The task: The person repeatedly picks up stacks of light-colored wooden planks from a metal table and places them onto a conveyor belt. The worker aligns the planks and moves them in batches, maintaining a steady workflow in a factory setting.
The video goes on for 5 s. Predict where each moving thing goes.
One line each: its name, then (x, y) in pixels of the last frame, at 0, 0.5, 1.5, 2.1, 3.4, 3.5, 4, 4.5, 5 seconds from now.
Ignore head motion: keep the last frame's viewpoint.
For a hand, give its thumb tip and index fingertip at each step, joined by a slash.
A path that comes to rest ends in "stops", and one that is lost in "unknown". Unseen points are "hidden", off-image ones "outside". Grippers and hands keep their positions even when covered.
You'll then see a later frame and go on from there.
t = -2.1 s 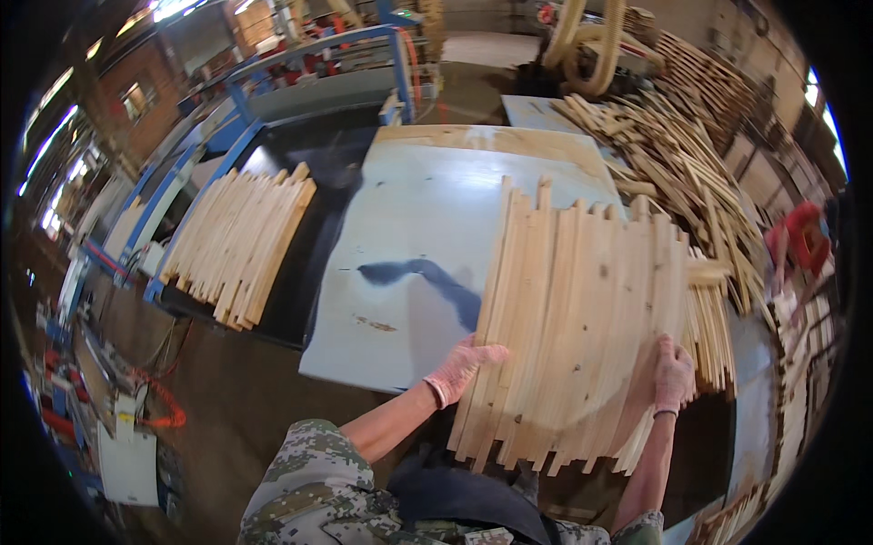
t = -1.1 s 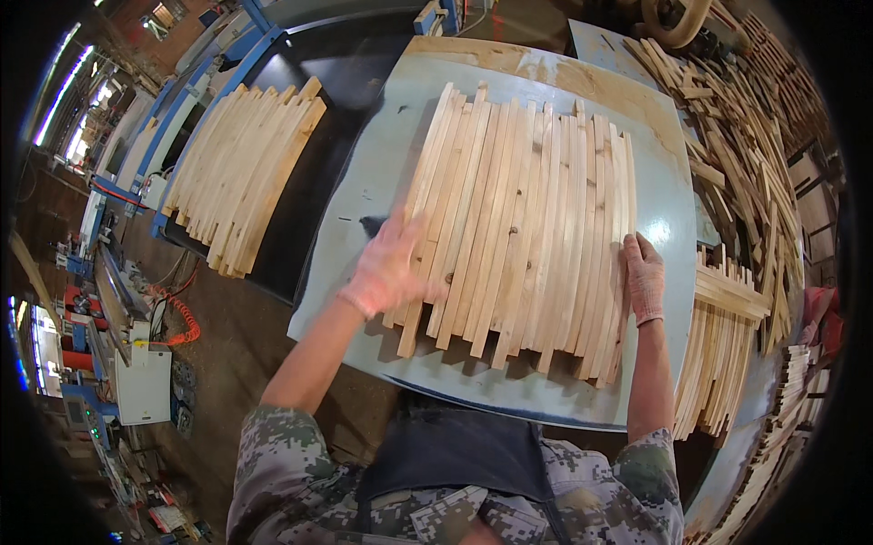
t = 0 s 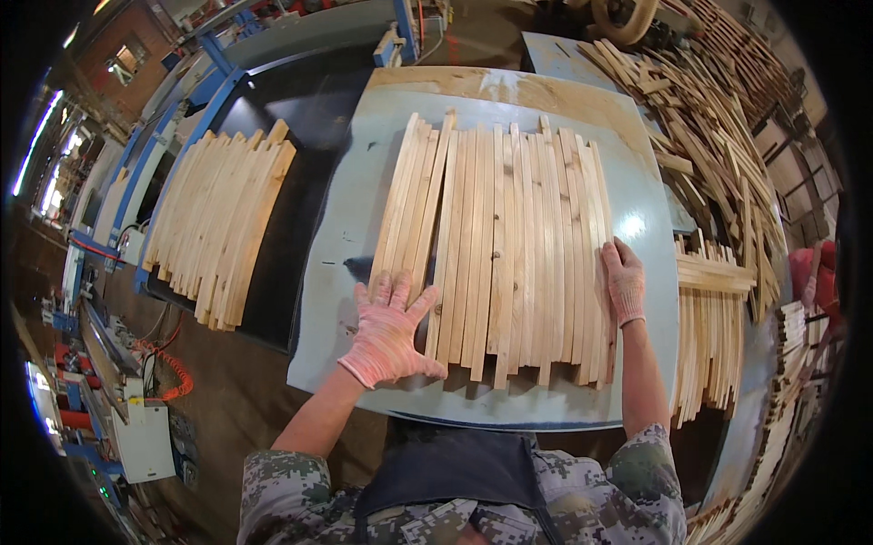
wide batch of wooden planks: (502, 248) (547, 258) stops
narrow batch of wooden planks: hidden (407, 231) (417, 221) (286, 223) (271, 212) (271, 212) (271, 212) hidden hidden
left hand: (439, 368)/(430, 286) (414, 342)/(411, 279) (370, 329)/(361, 272) (222, 324)/(222, 303) (137, 248)/(126, 249) (142, 276)/(134, 274) (283, 415)/(286, 415) (300, 382)/(306, 388) (344, 369)/(341, 372)
right hand: (609, 244)/(615, 239) (491, 369)/(526, 338) (430, 249)/(458, 243) (316, 235)/(336, 231) (515, 305)/(542, 288) (511, 326)/(539, 307) (498, 337)/(530, 311) (473, 326)/(512, 315) (438, 461)/(468, 456)

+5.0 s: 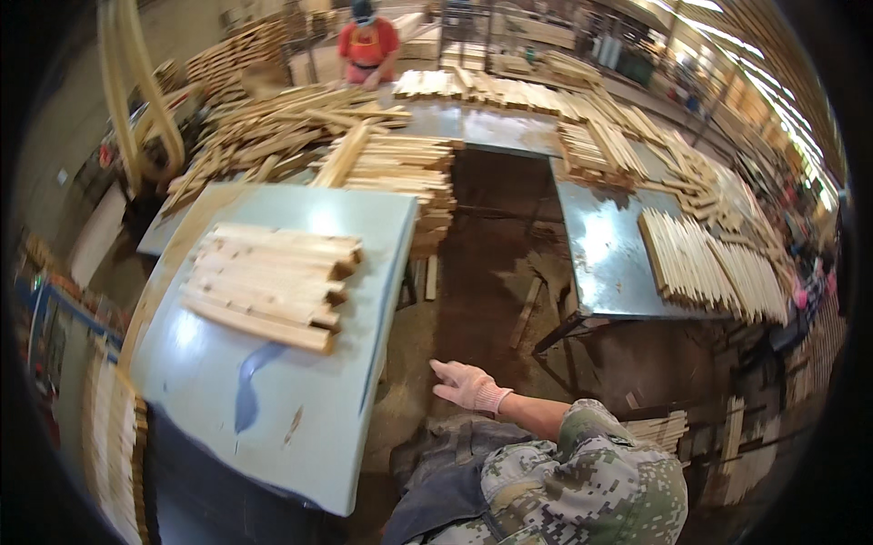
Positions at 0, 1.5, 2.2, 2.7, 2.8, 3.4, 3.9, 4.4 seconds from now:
left hand: (387, 502)/(392, 507) (471, 241)/(470, 246) (496, 177)/(494, 185) (500, 143)/(499, 146) (498, 138)/(495, 145) (488, 133)/(484, 141) (467, 90)/(454, 86) (467, 87)/(453, 76)
right hand: (438, 391)/(436, 365) (539, 254)/(543, 262) (533, 152)/(533, 158) (520, 135)/(519, 143) (518, 129)/(518, 137) (496, 100)/(503, 93) (480, 90)/(488, 88) (480, 95)/(484, 89)

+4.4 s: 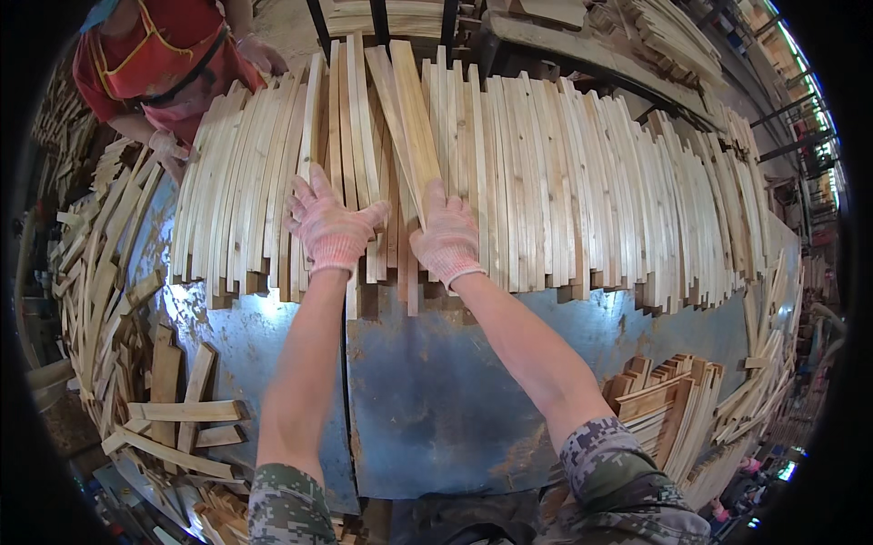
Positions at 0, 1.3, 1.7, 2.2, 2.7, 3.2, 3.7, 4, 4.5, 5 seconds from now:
pair of wooden planks: (409, 134) (470, 239) (615, 387) (654, 446) stops
small bundle of wooden planks: (349, 134) (399, 217) (425, 252) (546, 426) (533, 447) (544, 437) (503, 392) (419, 486) outside outside
left hand: (372, 207)/(311, 167) (413, 291)/(368, 241) (418, 336)/(388, 283) (523, 486)/(512, 438) (515, 500)/(500, 456) (521, 493)/(497, 448) (494, 462)/(457, 409) (448, 528)/(389, 499) outside outside
right hand: (424, 231)/(443, 181) (483, 345)/(499, 330) (589, 471)/(600, 447) (624, 499)/(649, 489) (600, 522)/(621, 515) (538, 511)/(549, 490) (522, 481)/(529, 458) (519, 482)/(519, 457) (490, 501)/(485, 480) (450, 525)/(448, 503)

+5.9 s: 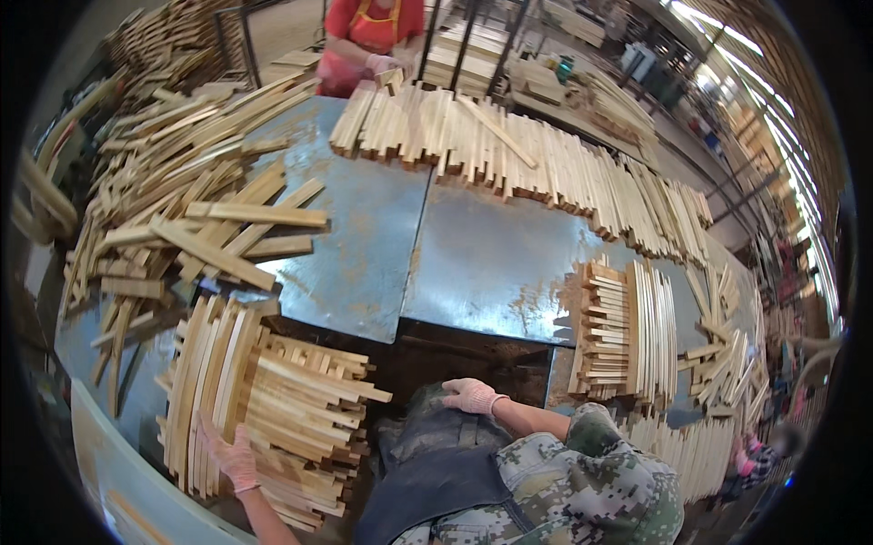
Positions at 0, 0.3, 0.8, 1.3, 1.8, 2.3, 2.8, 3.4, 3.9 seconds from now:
small bundle of wooden planks: (225, 395) (224, 376) (224, 376) (224, 376) (224, 376) (224, 376) (224, 376) (224, 376) hidden
wide batch of wooden planks: (491, 150) (491, 150) (491, 150) (505, 158) (505, 161) (492, 243) (491, 279) stops
single wooden plank: (496, 131) (496, 131) (496, 131) (496, 131) (496, 131) (496, 131) (496, 131) (481, 289) (583, 317)
single wooden plank: hidden (465, 131) (465, 131) (465, 131) (465, 131) (465, 131) (465, 131) (440, 255) (465, 280)
left hand: (238, 429)/(203, 409) (362, 353)/(344, 332) (468, 251)/(444, 238) (460, 188)/(440, 179) (460, 190)/(447, 184) (432, 299)/(422, 286) (436, 321)/(412, 304) (459, 327)/(443, 306) (483, 353)/(468, 324)
right hand: (445, 402)/(446, 385) (471, 360)/(473, 346) (537, 240)/(547, 235) (544, 211)/(548, 219) (545, 214)/(548, 221) (534, 326)/(539, 334) (538, 343)/(550, 339) (524, 336)/(520, 323) (610, 378)/(614, 366)

